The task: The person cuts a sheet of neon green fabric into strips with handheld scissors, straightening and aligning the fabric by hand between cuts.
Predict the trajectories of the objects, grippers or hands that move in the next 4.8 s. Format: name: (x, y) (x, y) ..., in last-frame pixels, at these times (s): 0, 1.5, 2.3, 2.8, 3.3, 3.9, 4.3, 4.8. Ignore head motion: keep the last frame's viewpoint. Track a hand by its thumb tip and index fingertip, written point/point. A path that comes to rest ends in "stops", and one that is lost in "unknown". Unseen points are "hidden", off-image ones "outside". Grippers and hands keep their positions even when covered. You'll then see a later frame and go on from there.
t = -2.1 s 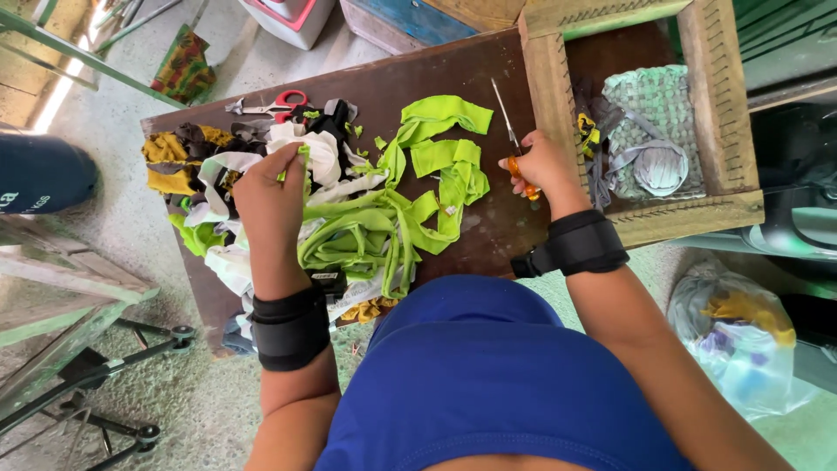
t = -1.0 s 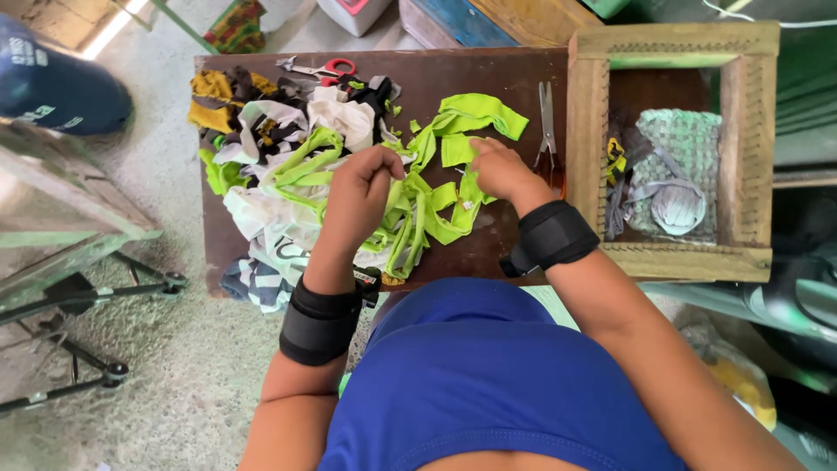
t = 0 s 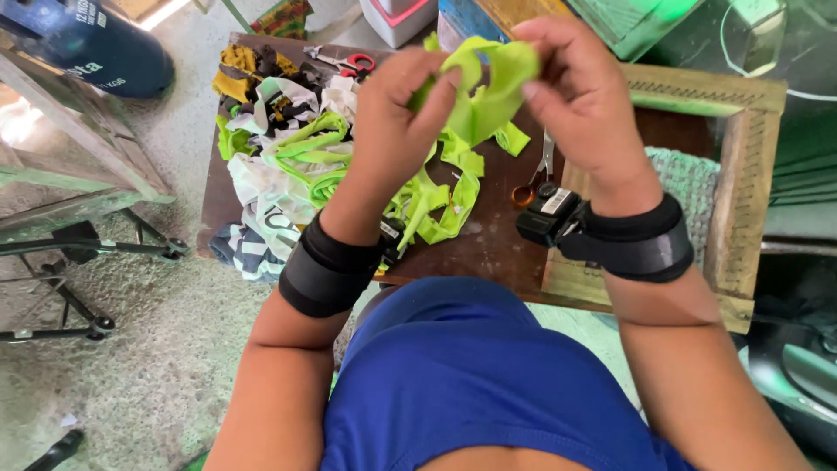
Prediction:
orange-handled scissors: (545, 164) (545, 164) (545, 164) (545, 164) (545, 164) (545, 164) (545, 164) (579, 179)
wide neon green fabric piece: (479, 98) (463, 187) (480, 185) (477, 189) (480, 190) (483, 193) (490, 189) (505, 186)
left hand: (453, 75)/(454, 69) (397, 144)/(403, 155) (474, 201)/(469, 201) (484, 199)/(485, 184) (474, 200)/(472, 167) (491, 202)/(480, 199) (502, 193)/(503, 180) (515, 173)/(518, 174)
right hand: (524, 90)/(525, 46) (535, 191)/(536, 146) (507, 167)/(510, 162) (506, 176)/(501, 166) (499, 198)/(500, 180) (502, 191)/(504, 181) (546, 167)/(546, 165) (550, 223)/(567, 217)

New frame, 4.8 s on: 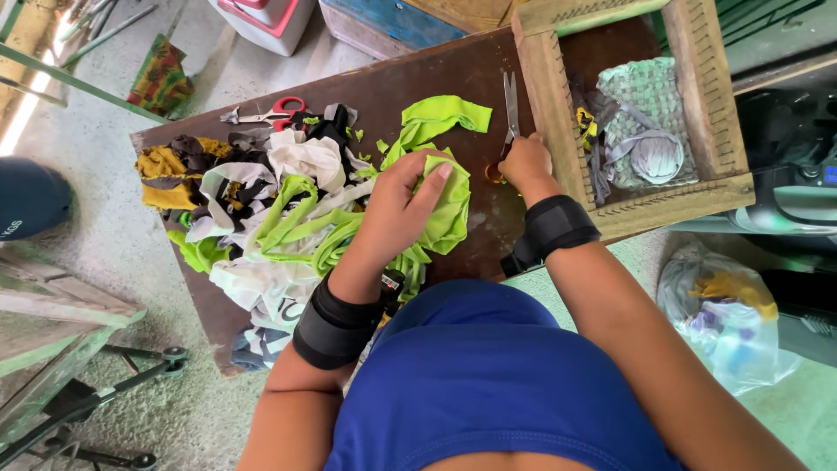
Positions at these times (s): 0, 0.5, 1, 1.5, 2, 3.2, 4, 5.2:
orange-handled scissors: (513, 128) (512, 140) (452, 192) (396, 256) (391, 288) (416, 273) (418, 278) (449, 267)
wide neon green fabric piece: (442, 190) (433, 189) (402, 201) (390, 223) (387, 234) (379, 239) (384, 243) (402, 233)
left hand: (446, 169)/(450, 165) (433, 179)/(431, 164) (382, 187)/(379, 173) (376, 218)/(369, 193) (372, 231)/(363, 200) (352, 235)/(351, 224) (370, 242)/(362, 224) (412, 228)/(415, 214)
right hand: (501, 166)/(515, 152) (521, 170)/(532, 175) (540, 240)/(497, 168) (519, 252)/(465, 182) (515, 260)/(456, 192) (513, 243)/(468, 215) (510, 251)/(465, 218) (508, 257)/(463, 220)

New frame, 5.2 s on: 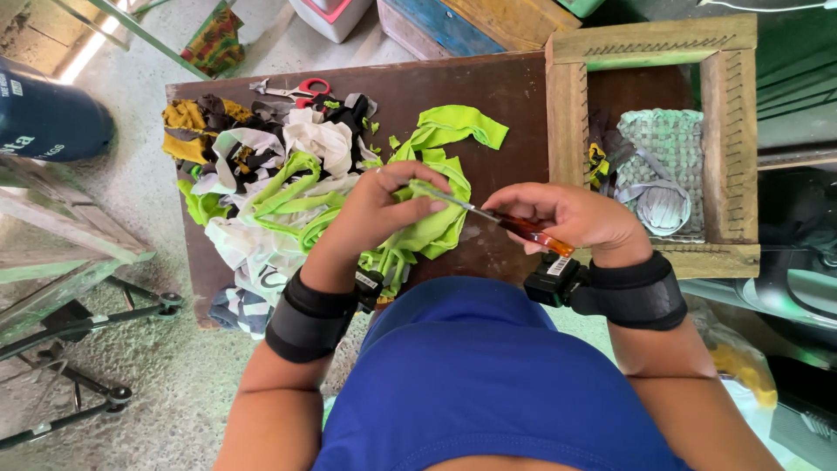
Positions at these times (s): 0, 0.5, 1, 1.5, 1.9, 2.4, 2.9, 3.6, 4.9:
orange-handled scissors: (487, 215) (540, 123) (536, 117) (787, 78) (673, 84) (527, 108) (481, 124) (481, 115) (609, 72)
wide neon green fabric piece: (429, 209) (466, 208) (476, 179) (458, 185) (459, 176) (458, 178) (456, 186) (463, 175) (509, 166)
left hand: (440, 206)/(445, 193) (494, 209)/(512, 156) (506, 167)/(517, 150) (233, 107)/(241, 93) (346, 145)/(356, 119) (465, 203)/(476, 192) (459, 186)/(462, 167) (466, 177)/(465, 130) (512, 192)/(509, 136)
right hand: (527, 254)/(488, 212) (553, 201)/(543, 149) (523, 175)/(536, 110) (752, 58)/(776, 51) (625, 106)/(676, 57) (501, 171)/(515, 105) (471, 191)/(477, 125) (473, 178)/(485, 107) (553, 113)/(606, 59)

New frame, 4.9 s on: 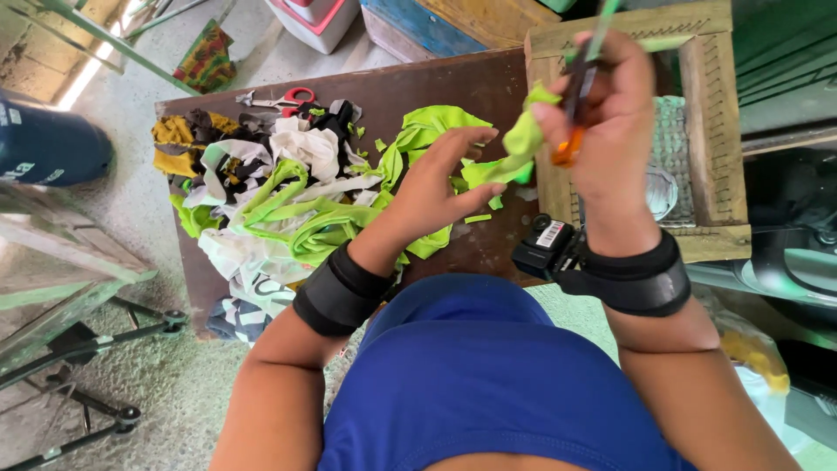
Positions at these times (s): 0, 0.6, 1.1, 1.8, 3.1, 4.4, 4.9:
orange-handled scissors: (587, 65) (529, 87) (515, 95) (527, 89) (805, 50) (519, 105) (549, 90)
wide neon green fabric piece: (494, 164) (483, 157) (476, 155) (470, 151) (456, 131) (465, 168) (471, 175)
left hand: (500, 189)/(494, 134) (505, 177)/(487, 136) (467, 145)/(469, 142) (465, 160)/(457, 147) (392, 125)/(395, 114) (494, 182)/(490, 166) (481, 191)/(465, 176)
right hand: (536, 109)/(583, 53) (500, 130)/(535, 64) (495, 148)/(520, 84) (497, 132)/(519, 75) (733, 62)/(818, 2) (502, 172)/(503, 107) (516, 154)/(528, 87)

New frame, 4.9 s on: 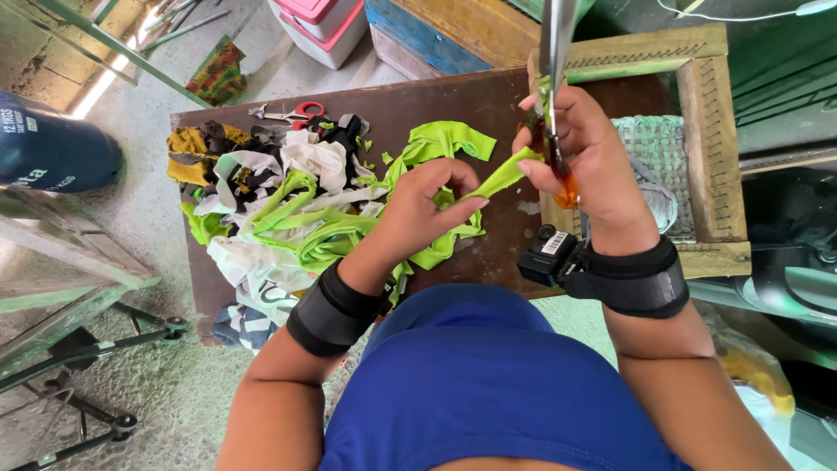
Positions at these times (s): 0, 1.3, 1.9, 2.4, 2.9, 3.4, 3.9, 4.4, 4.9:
orange-handled scissors: (548, 111) (520, 107) (516, 105) (517, 106) (511, 106) (496, 154) (482, 198) (479, 191) (479, 182)
wide neon green fabric piece: (473, 190) (465, 180) (469, 178) (467, 177) (461, 182) (442, 180) stops
left hand: (482, 205)/(468, 191) (473, 200)/(451, 193) (475, 200)/(467, 189) (479, 207)/(490, 173) (477, 199)/(485, 175) (447, 169)/(434, 127) (432, 166)/(413, 114) (434, 168)/(418, 113) (438, 157)/(413, 94)
right hand: (517, 170)/(528, 108) (496, 162)/(510, 96) (493, 157)/(508, 94) (489, 153)/(507, 93) (487, 158)/(500, 101) (495, 208)/(496, 149) (497, 249)/(482, 195) (495, 243)/(485, 194) (493, 235)/(486, 184)

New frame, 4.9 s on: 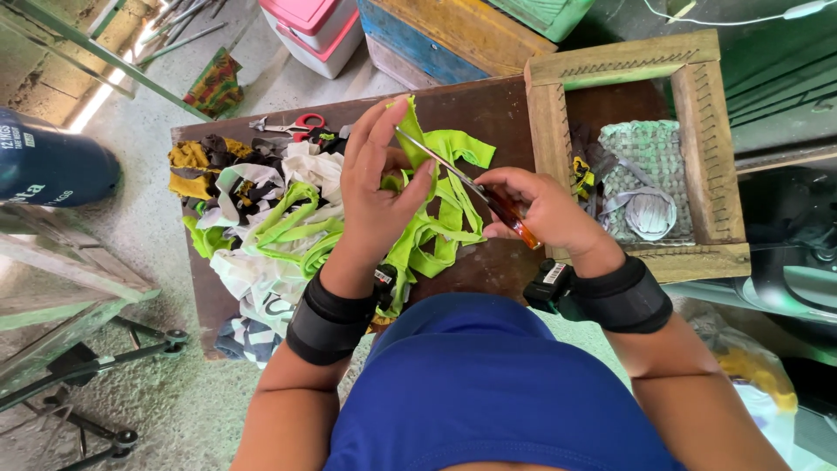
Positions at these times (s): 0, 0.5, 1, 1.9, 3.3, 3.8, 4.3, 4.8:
orange-handled scissors: (471, 186) (473, 186) (471, 182) (458, 171) (457, 170) (460, 168) (468, 187) (473, 190)
left hand: (428, 163)/(401, 102) (431, 165)/(403, 102) (433, 167)/(379, 97) (418, 144)/(409, 138) (416, 139)/(411, 135) (415, 134)/(413, 134) (413, 144)/(386, 71) (421, 159)/(414, 119)
right hand: (486, 238)/(478, 188) (489, 237)/(480, 187) (484, 235)/(478, 184) (466, 229)/(467, 172) (463, 224)/(462, 169) (469, 222)/(468, 168) (478, 232)/(464, 181) (496, 246)/(474, 194)

